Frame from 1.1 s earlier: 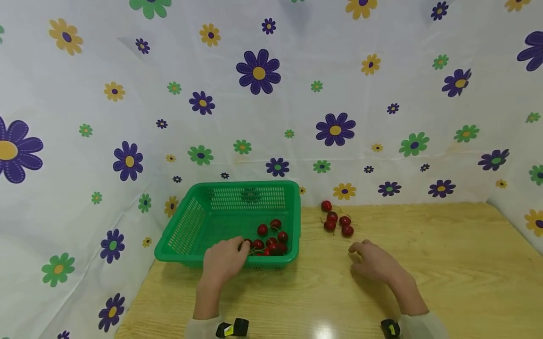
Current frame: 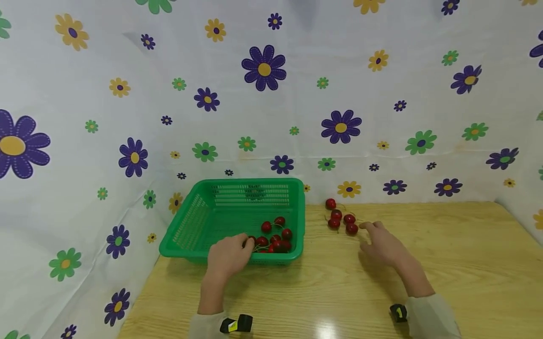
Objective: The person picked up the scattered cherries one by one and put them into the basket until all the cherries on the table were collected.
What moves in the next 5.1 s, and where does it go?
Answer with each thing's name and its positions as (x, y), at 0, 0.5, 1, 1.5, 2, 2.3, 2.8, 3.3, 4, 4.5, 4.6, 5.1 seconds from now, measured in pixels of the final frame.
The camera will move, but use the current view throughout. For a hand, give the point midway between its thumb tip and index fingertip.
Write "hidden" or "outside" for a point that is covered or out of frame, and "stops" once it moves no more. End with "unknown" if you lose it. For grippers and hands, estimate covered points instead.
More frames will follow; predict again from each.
red cherry: (351, 229) (351, 229) (348, 228) (348, 233) (334, 220) (308, 212) (275, 224) hidden hidden hidden hidden hidden
right hand: (347, 231) (347, 215) (344, 223) (343, 228) (330, 214) (308, 205) (271, 215) (267, 216) (269, 222) stops

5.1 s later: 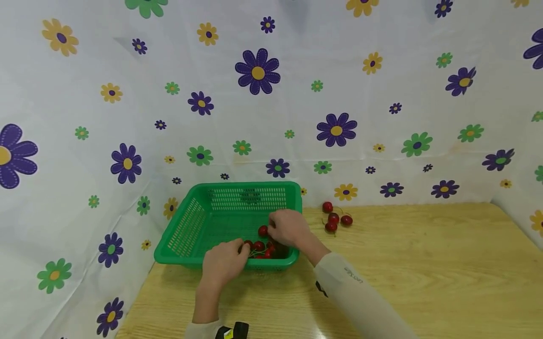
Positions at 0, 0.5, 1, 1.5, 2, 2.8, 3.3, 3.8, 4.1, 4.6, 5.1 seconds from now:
right hand: (265, 226) (264, 225) (264, 225) (264, 223) (274, 209) (321, 212) (324, 213) (330, 214) (330, 216) stops

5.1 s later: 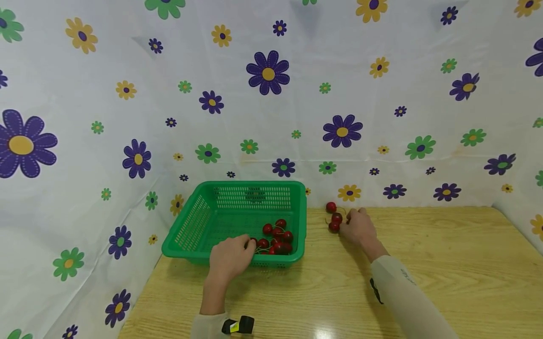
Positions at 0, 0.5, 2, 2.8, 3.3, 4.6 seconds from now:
right hand: (333, 219) (336, 213) (274, 212) (266, 231) stops

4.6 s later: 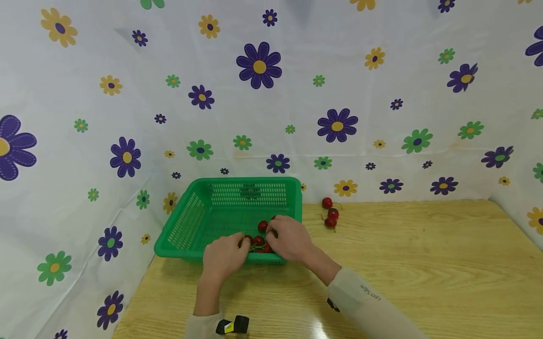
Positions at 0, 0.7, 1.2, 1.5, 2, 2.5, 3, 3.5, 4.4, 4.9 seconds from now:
right hand: (260, 231) (260, 230) (260, 231) (260, 231) (266, 223) (311, 213) (339, 213) (351, 236) (338, 243) (331, 246)

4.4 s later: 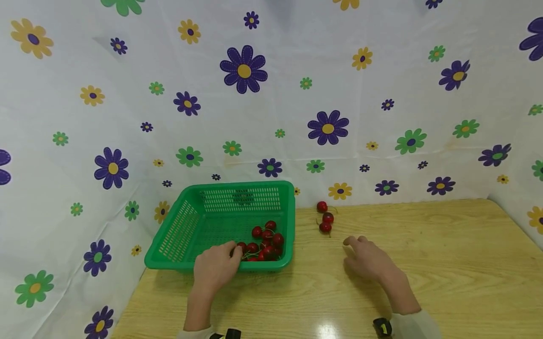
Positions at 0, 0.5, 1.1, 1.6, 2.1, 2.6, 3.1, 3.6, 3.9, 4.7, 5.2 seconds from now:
right hand: (332, 248) (325, 252) (327, 261) (331, 263) (329, 260) (325, 250) (318, 231) (317, 236) (316, 232) (322, 232) (323, 229)

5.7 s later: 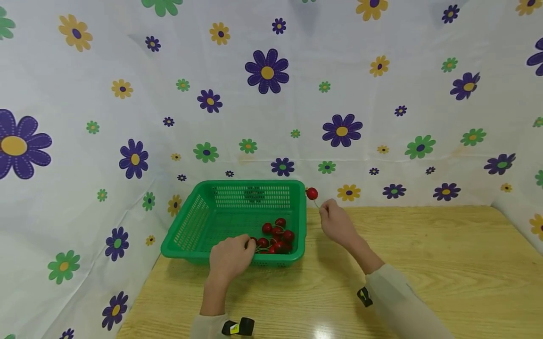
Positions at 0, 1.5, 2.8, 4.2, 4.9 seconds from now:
red cherry: (311, 193) (281, 214) stops
right hand: (310, 208) (281, 211) (281, 206) (330, 217) (342, 228)

